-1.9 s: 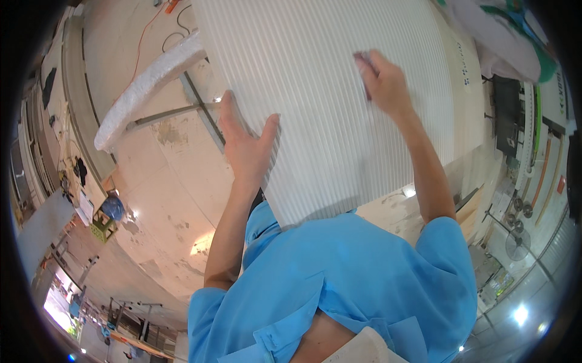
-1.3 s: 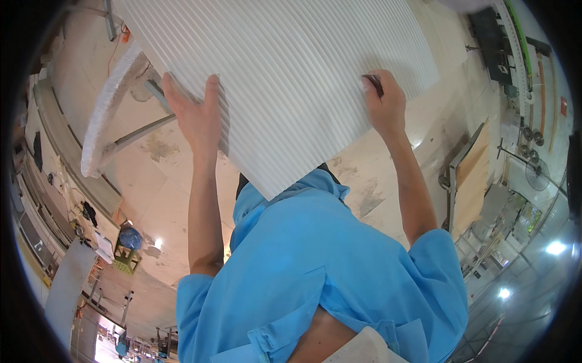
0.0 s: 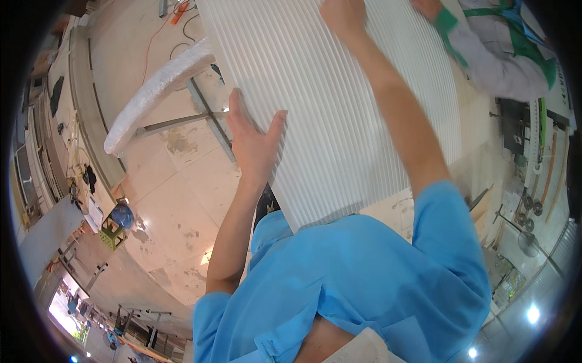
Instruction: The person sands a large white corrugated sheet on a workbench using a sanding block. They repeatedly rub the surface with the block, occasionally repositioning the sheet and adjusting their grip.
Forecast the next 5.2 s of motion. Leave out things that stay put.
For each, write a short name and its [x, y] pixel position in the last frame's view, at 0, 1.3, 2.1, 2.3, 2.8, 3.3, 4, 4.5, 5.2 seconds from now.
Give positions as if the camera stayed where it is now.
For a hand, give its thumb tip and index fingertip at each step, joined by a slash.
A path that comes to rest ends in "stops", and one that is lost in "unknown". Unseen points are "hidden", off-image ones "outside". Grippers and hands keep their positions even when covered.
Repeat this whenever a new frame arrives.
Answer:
folded dark sandpaper: hidden [365, 60] [401, 193] [401, 185] [375, 81] [352, 43] [391, 175] [388, 134] [393, 168]
left hand: [282, 114]/[233, 93] [279, 112]/[230, 93] [276, 103]/[225, 86] [277, 104]/[224, 86] [277, 118]/[227, 101] [271, 108]/[220, 93] [271, 100]/[221, 86] [273, 108]/[224, 92] [272, 102]/[221, 87]
right hand: outside [361, 58]/[364, 61] [396, 187]/[398, 189] [398, 180]/[400, 182] [370, 76]/[376, 79] [357, 45]/[359, 47] [389, 166]/[392, 167] [384, 128]/[387, 131] [391, 159]/[394, 162]

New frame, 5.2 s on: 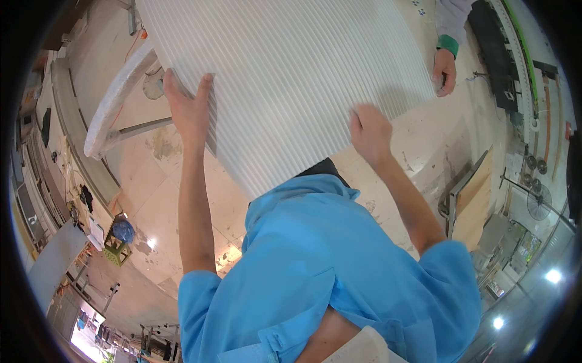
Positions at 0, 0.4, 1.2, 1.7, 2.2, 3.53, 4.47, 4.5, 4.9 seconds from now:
folded dark sandpaper: [356, 118] [363, 115] [330, 56] [363, 109] hidden hidden [394, 150] [394, 148] [381, 125]
left hand: [211, 74]/[169, 74] [211, 76]/[170, 75] [211, 77]/[171, 76] [210, 77]/[171, 76] [212, 83]/[171, 81] [211, 84]/[171, 81] [210, 88]/[170, 86] stops
right hand: [351, 109]/[356, 112] [356, 107]/[360, 109] [328, 54]/[332, 56] [358, 100]/[362, 103] outside outside [386, 144]/[388, 144] [386, 145]/[388, 144] [375, 120]/[378, 122]

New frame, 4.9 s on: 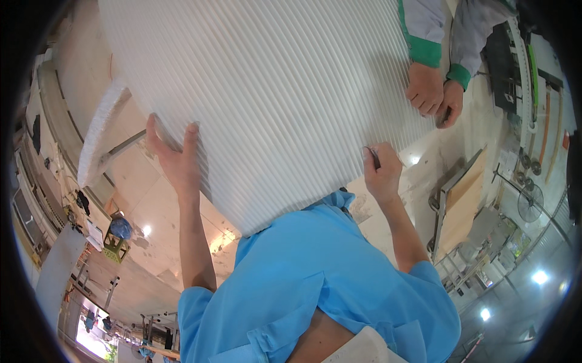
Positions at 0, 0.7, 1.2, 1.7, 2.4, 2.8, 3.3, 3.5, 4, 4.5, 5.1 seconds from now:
folded dark sandpaper: [374, 157] [368, 152] [364, 148] [360, 134] hidden hidden [382, 150] [352, 69] [372, 107] [387, 142] [387, 143]
right hand: [369, 151]/[372, 153] outside [361, 135]/[361, 135] [358, 124]/[359, 124] outside outside [378, 143]/[380, 144] [350, 65]/[352, 65] outside [381, 137]/[384, 140] outside

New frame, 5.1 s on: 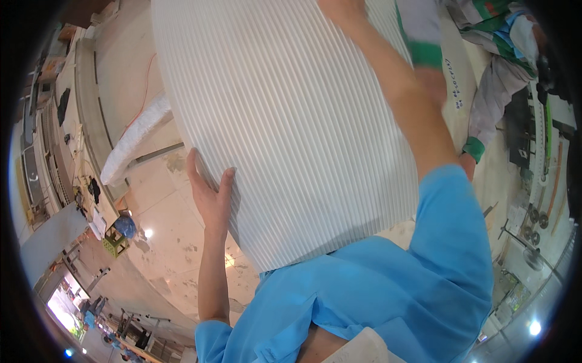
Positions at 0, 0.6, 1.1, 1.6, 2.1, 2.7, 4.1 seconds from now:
folded dark sandpaper: [398, 207] [398, 208] [390, 109] [403, 163] [409, 210] hidden hidden
left hand: [231, 168]/[192, 151] [230, 156]/[190, 142] [231, 163]/[191, 147] [230, 166]/[190, 149] [232, 157]/[192, 142] [233, 172]/[194, 156] [243, 171]/[202, 154]
right hand: outside [398, 199]/[398, 199] [389, 107]/[390, 106] outside [407, 203]/[409, 203] outside outside

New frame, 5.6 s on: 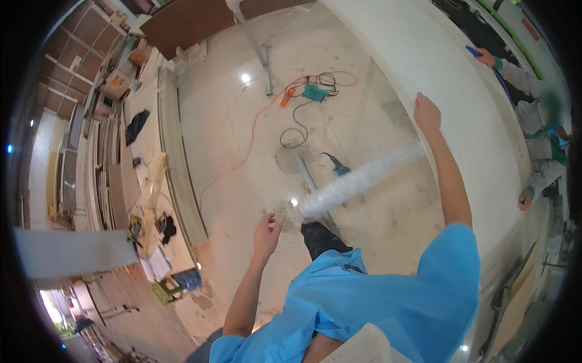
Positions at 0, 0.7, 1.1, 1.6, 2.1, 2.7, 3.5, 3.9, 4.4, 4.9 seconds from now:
folded dark sandpaper: hidden hidden hidden hidden hidden [406, 92] [387, 72] hidden hidden hidden
left hand: [281, 224]/[272, 215] [226, 186]/[224, 190] [230, 178]/[230, 182] [272, 96]/[271, 100] [299, 55]/[299, 59] [337, 15]/[338, 26] [330, 15]/[332, 24] [327, 24]/[334, 32] [290, 45]/[293, 52] [323, 13]/[328, 21]
right hand: [417, 102]/[419, 101] [417, 100]/[420, 102] [402, 76]/[404, 76] outside [323, 2]/[321, 1] [403, 98]/[402, 93] [386, 72]/[389, 70] [347, 22]/[346, 20] outside [388, 70]/[386, 66]

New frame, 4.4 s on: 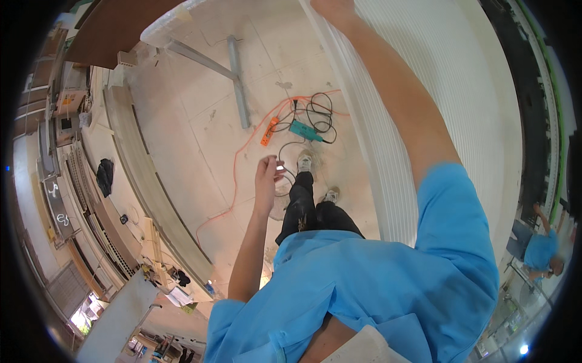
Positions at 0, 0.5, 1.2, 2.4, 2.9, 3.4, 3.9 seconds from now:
folded dark sandpaper: hidden hidden hidden hidden hidden [420, 231] [409, 268]
left hand: [272, 157]/[277, 157] [340, 107]/[345, 111] [358, 126]/[364, 132] [353, 118]/[358, 127] [355, 124]/[362, 130] [348, 105]/[352, 115] [401, 273]/[393, 269]
right hand: outside [396, 257]/[396, 256] [329, 0]/outside [386, 139]/[388, 140] outside [419, 223]/[419, 220] [423, 258]/[425, 254]

